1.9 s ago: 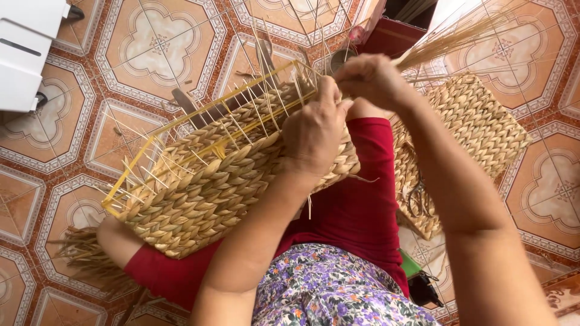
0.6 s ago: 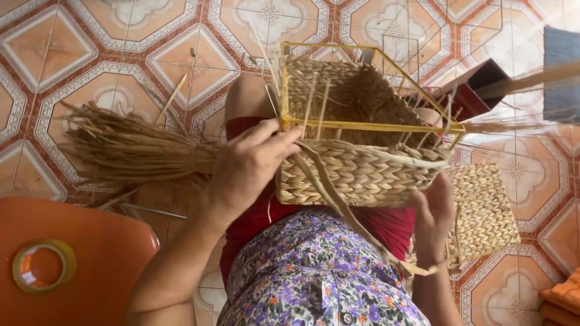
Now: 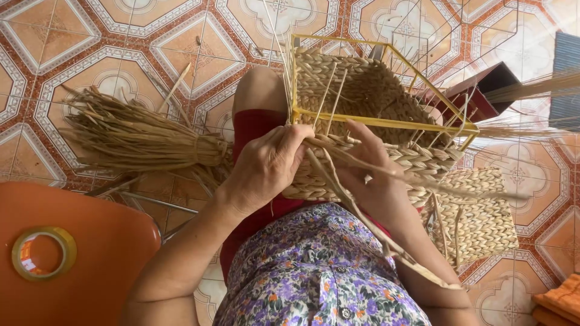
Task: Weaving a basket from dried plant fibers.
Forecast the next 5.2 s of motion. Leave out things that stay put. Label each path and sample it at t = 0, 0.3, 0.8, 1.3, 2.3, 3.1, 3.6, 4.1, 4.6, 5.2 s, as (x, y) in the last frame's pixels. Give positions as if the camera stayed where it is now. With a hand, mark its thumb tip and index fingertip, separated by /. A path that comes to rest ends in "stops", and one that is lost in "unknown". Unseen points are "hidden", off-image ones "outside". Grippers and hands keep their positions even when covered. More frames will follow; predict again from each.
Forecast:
dried fiber weaving strands: (362, 186) (380, 176) (373, 176) (375, 181) (335, 169) (350, 158) (355, 148) (356, 155) (374, 134) (382, 153)
left hand: (306, 141)/(307, 133) (308, 146)/(316, 132) (308, 147)/(308, 134) (315, 131)/(317, 129) (312, 127)/(313, 120) (328, 128)/(327, 128) (311, 138)/(307, 126) (335, 125)/(334, 118) (343, 154)/(339, 147) (349, 159)/(339, 156)
right hand: (341, 168)/(346, 133) (360, 158)/(354, 156) (323, 139)/(330, 126) (393, 183)/(396, 144) (345, 205)/(343, 192) (365, 148)/(378, 125) (347, 178)/(373, 151) (374, 183)/(375, 168) (375, 157)/(398, 145) (351, 145)/(350, 136)

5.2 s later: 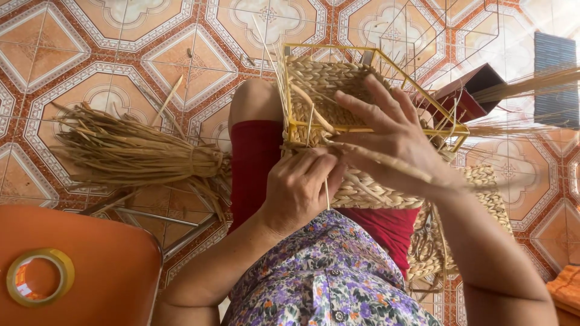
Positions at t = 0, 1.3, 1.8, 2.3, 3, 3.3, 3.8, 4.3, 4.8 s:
dried fiber weaving strands: (376, 158) (361, 134) (363, 127) (373, 122) (383, 147) (370, 140) (306, 137) (292, 156) (331, 191)
left hand: (345, 165)/(334, 163) (333, 141)/(334, 125) (329, 140)/(332, 130) (327, 156)/(329, 143) (370, 156)/(361, 148) (336, 153)/(329, 141) (258, 130)/(276, 135) (261, 165)/(270, 153) (320, 213)/(336, 203)
right hand: (346, 151)/(344, 143) (382, 95)/(383, 87) (395, 83)/(390, 77) unknown

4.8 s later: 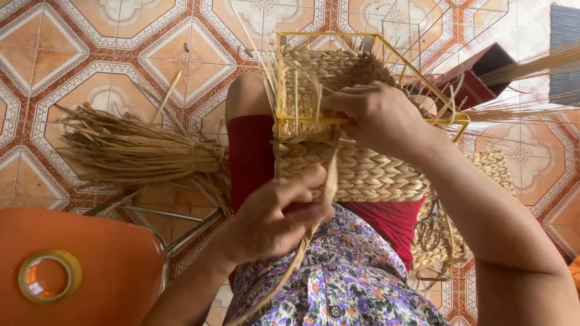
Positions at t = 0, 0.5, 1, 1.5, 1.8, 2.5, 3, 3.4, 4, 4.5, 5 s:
dried fiber weaving strands: (326, 190) (344, 192) (358, 186) (361, 206) (361, 205) (349, 182) (281, 140) (291, 156) (294, 154) (295, 146) (312, 126)
left hand: (316, 213)/(329, 206) (322, 142)/(314, 132) (319, 141)/(314, 128) (328, 157)/(325, 151) (322, 160)/(323, 142) (310, 184)/(304, 176) (296, 149)/(303, 125) (311, 185)/(319, 163) (277, 150)/(268, 143) (291, 163)/(285, 155) (304, 145)/(303, 141)
right hand: (330, 119)/(326, 114) (332, 116)/(324, 116) (323, 118)/(322, 135) (340, 163)/(331, 147) (336, 167)/(337, 155) (340, 160)/(340, 140) (321, 136)/(325, 125) (322, 135)/(322, 125) (326, 136)/(327, 134) (322, 152)/(318, 136) (316, 135)/(321, 126)

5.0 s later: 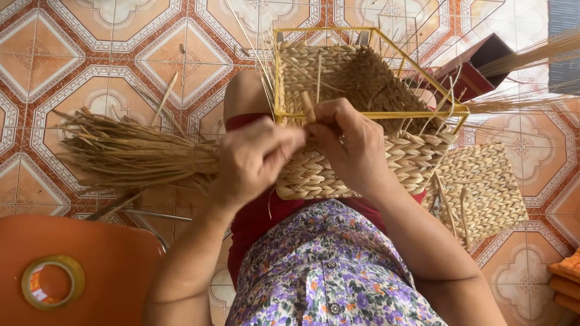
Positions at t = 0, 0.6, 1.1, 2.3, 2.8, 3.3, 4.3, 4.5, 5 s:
woven basket with yellow wire frame: (361, 118) (344, 114) (309, 128) (351, 111) (344, 128) stops
long dried fiber strand: (445, 201) (445, 201) (446, 205) (273, 191) (229, 186) (178, 181) (193, 163) (192, 165) (192, 142)
dried fiber weaving strands: (306, 118) (271, 150) (230, 161) (274, 143) (265, 167) hidden hidden hidden hidden
left hand: (299, 137)/(298, 132) (237, 126)/(235, 135) (214, 139)/(218, 143) (242, 188)/(262, 185) unknown
right hand: (311, 126)/(316, 117) (310, 133)/(316, 115) (464, 219)/(460, 214) (338, 223)/(335, 214) (305, 147)/(302, 116) (321, 169)/(329, 165) (313, 129)/(314, 128) (318, 132)/(322, 130) (290, 143)/(290, 133)

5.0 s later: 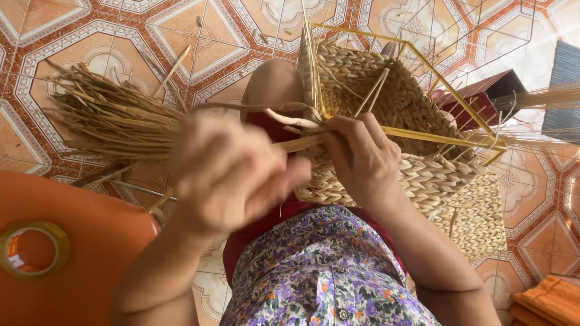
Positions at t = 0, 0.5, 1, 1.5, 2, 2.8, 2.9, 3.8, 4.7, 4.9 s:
long dried fiber strand: (245, 109) (309, 149) (299, 158) (295, 161) (290, 167) (294, 165) (300, 166) (277, 186) (306, 148) (302, 150)
left hand: (311, 162)/(288, 152) (311, 140)/(309, 130) (319, 125)/(329, 119) (324, 124)/(326, 119) (301, 110)/(304, 104) (279, 100)/(282, 99) (279, 104)/(277, 100) (182, 94)/(198, 97) (306, 155)/(298, 137) (310, 164)/(300, 134)
right hand: (324, 133)/(329, 122) (336, 137)/(332, 121) (347, 154)/(335, 120) (345, 149)/(336, 129) (429, 182)/(412, 187) (418, 228)/(410, 228) (447, 200)/(431, 203) (357, 126)/(357, 110) (323, 118)/(311, 90) (322, 119)/(312, 93)

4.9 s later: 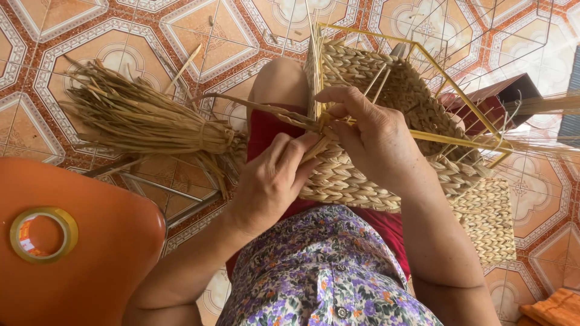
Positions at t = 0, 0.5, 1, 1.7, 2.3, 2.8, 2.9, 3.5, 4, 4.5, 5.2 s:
woven basket with yellow wire frame: (396, 129) (403, 132) (387, 118) (352, 116) (354, 110) (349, 110) (352, 109) (348, 110) (346, 111) (355, 106) (355, 106)
long dried fiber strand: (314, 149) (326, 120) (357, 127) (361, 176) (429, 138) (409, 156) (413, 159) (322, 113) (313, 125) (277, 116) (309, 124)
left hand: (320, 164)/(312, 134) (321, 119)/(309, 115) (276, 55)/(267, 41) (275, 97)/(257, 79) (438, 146)/(426, 139) (465, 131)/(468, 123) (471, 132)/(469, 126) (398, 118)/(395, 120) (428, 145)/(422, 132) (419, 111)/(410, 122) (449, 138)/(448, 133)
right hand: (334, 120)/(325, 93) (322, 130)/(331, 108) (536, 123)/(548, 121) (455, 141)/(459, 127) (457, 132)/(465, 123) (458, 134)/(461, 134) (464, 132)/(464, 131) (454, 128)/(455, 128) (468, 133)/(465, 124) (435, 137)/(435, 121) (442, 123)/(442, 121)

